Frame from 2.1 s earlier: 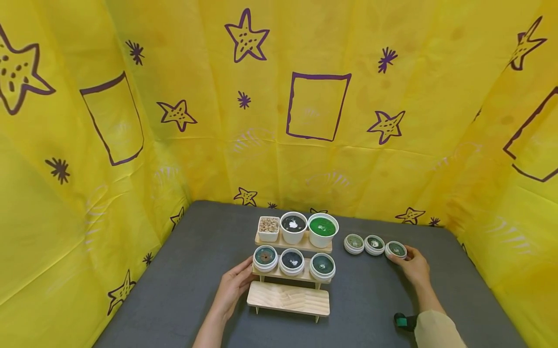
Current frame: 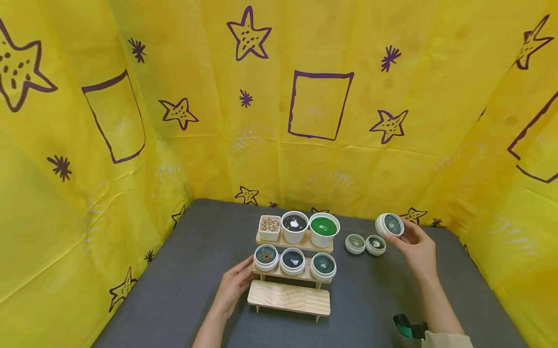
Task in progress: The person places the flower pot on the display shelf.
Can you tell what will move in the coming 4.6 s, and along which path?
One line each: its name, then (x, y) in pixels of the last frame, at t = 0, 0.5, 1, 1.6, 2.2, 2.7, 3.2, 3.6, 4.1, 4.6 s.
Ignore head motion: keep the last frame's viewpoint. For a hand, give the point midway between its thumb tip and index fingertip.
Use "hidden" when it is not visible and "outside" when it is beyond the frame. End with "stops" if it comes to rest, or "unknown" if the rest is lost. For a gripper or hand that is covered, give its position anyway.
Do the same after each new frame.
small white pot with teal top: (390, 226) (375, 221) (335, 239) (300, 262) (274, 289) (265, 298) (264, 293) stops
right hand: (390, 229) (375, 224) (335, 241) (300, 265) (269, 294) (260, 302) (259, 298) (259, 296) (267, 300) (290, 307)

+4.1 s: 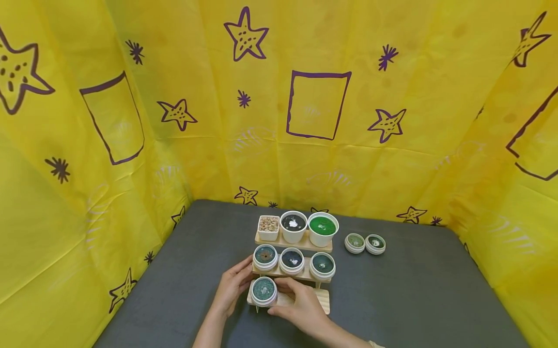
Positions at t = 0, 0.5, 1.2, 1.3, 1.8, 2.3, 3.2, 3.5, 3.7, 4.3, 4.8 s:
small white pot with dark green top: (375, 244) (375, 244) (375, 244) (375, 244) (375, 244) (375, 244) (375, 244) (375, 245) (376, 246) (379, 240) (365, 237)
right hand: (266, 300) (289, 307) (344, 289) (353, 273) (383, 242) (379, 245) (376, 246) (377, 247) (377, 248) (380, 243) (368, 239)

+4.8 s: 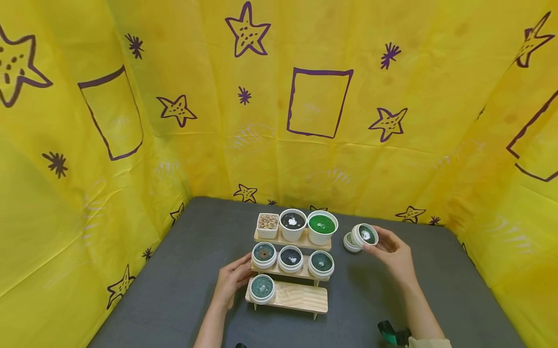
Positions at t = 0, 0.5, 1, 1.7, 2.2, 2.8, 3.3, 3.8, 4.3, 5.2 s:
small white pot with dark green top: (364, 236) (347, 244) (328, 259) (296, 289) (290, 296) stops
right hand: (367, 239) (350, 246) (331, 261) (294, 292) (286, 301) (285, 298) (286, 297) (305, 302) (332, 289) (360, 247)

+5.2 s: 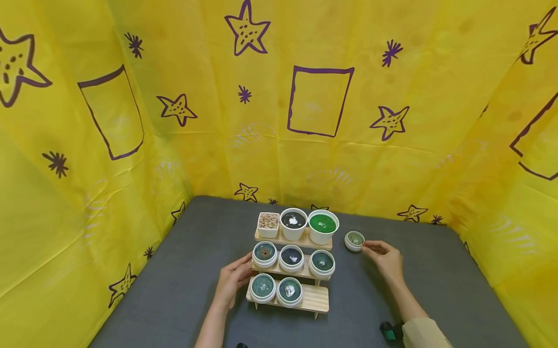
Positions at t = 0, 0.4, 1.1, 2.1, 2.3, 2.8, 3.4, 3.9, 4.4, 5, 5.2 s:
small white pot with light green top: (354, 241) (354, 241) (354, 241) (354, 242) (354, 244) (350, 258) (347, 282) (339, 291) (332, 294) (326, 295) (324, 295)
right hand: (362, 247) (362, 241) (357, 242) (354, 244) (353, 247) (351, 262) (347, 284) (340, 294) (333, 299) (328, 300) (327, 301)

